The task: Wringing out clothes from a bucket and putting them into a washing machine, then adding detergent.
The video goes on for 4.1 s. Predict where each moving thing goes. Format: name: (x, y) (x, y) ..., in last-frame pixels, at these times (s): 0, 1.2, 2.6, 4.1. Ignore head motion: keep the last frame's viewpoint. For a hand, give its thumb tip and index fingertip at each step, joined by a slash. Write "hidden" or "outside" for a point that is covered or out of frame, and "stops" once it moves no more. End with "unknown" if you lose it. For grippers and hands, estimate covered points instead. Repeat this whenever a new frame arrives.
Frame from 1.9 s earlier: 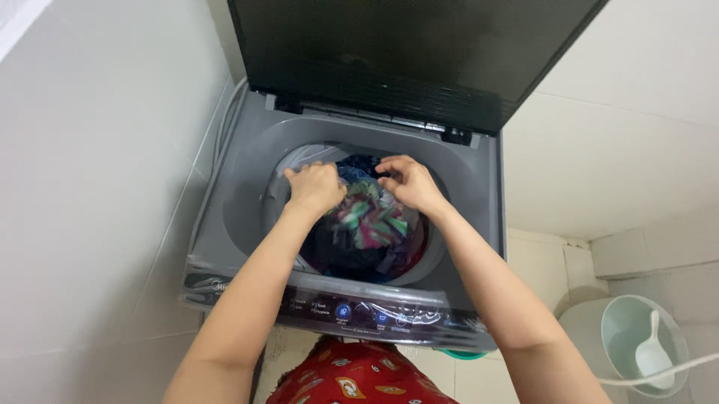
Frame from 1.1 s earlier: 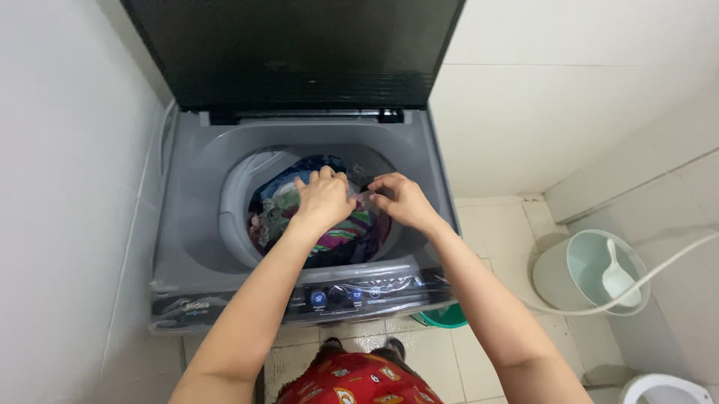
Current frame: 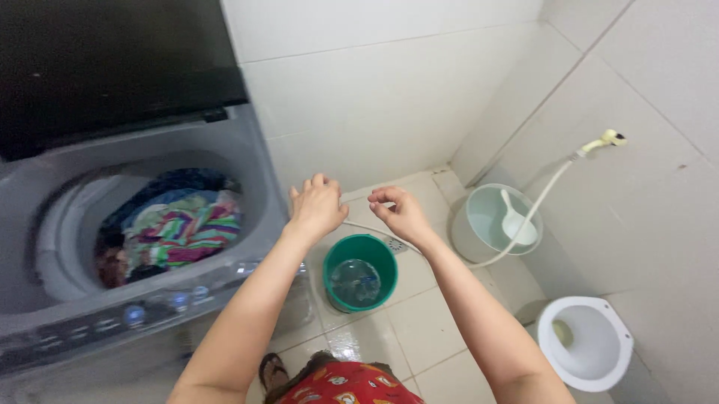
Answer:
left hand: (345, 209)/(336, 194) (402, 192)/(394, 180) (498, 151)/(491, 143) outside
right hand: (373, 205)/(372, 201) (446, 187)/(445, 183) (537, 143)/(530, 140) (557, 17)/(553, 16)

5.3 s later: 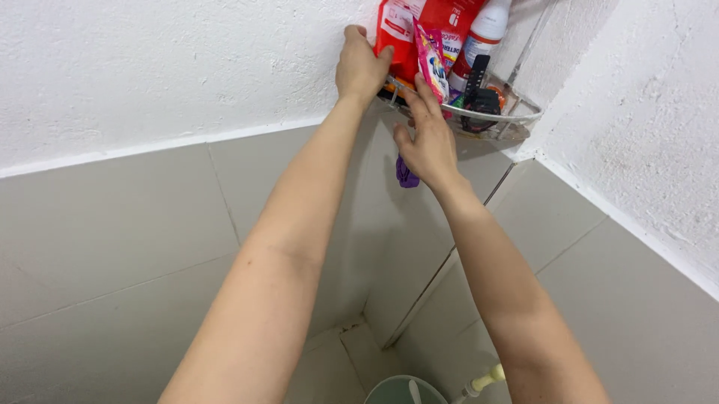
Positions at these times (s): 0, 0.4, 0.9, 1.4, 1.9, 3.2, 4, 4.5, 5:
red detergent bag: (421, 25) (414, 37) (374, 64) (322, 108) (261, 154) outside outside outside outside
small pink sachet: (431, 62) (440, 64) (420, 111) (420, 111) (420, 111) hidden hidden hidden hidden
left hand: (387, 47)/(360, 28) (391, 51)/(381, 45) (347, 71)/(344, 72) (294, 151)/(294, 145) (242, 228)/(244, 222) outside outside outside outside
right hand: (400, 127)/(405, 84) (397, 118)/(429, 73) (396, 125)/(418, 108) (352, 164)/(342, 155) (293, 216)/(280, 205) outside outside outside unknown

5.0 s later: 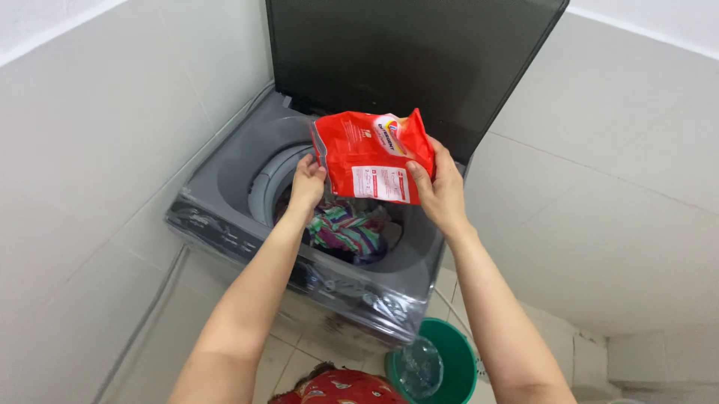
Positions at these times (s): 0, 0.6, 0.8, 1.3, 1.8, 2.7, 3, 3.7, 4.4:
red detergent bag: (374, 156) (366, 158) (363, 153) (374, 150) (394, 141) (499, 235) (545, 247) (490, 188) (414, 205)
dark washing machine lid: (404, 58) (404, 58) (404, 58) (404, 58) (404, 58) hidden hidden (345, 203) (335, 218)
left hand: (321, 167)/(310, 154) (324, 170)/(323, 155) (324, 170)/(323, 155) (332, 167)/(330, 151) (335, 164)/(336, 143) unknown
right hand: (413, 161)/(429, 135) (392, 156)/(401, 130) (390, 148)/(397, 120) (391, 151)/(416, 119) (438, 146)/(456, 138) (482, 263)/(471, 259) (505, 267)/(494, 265) (521, 240)/(519, 234) (449, 221)/(456, 221)

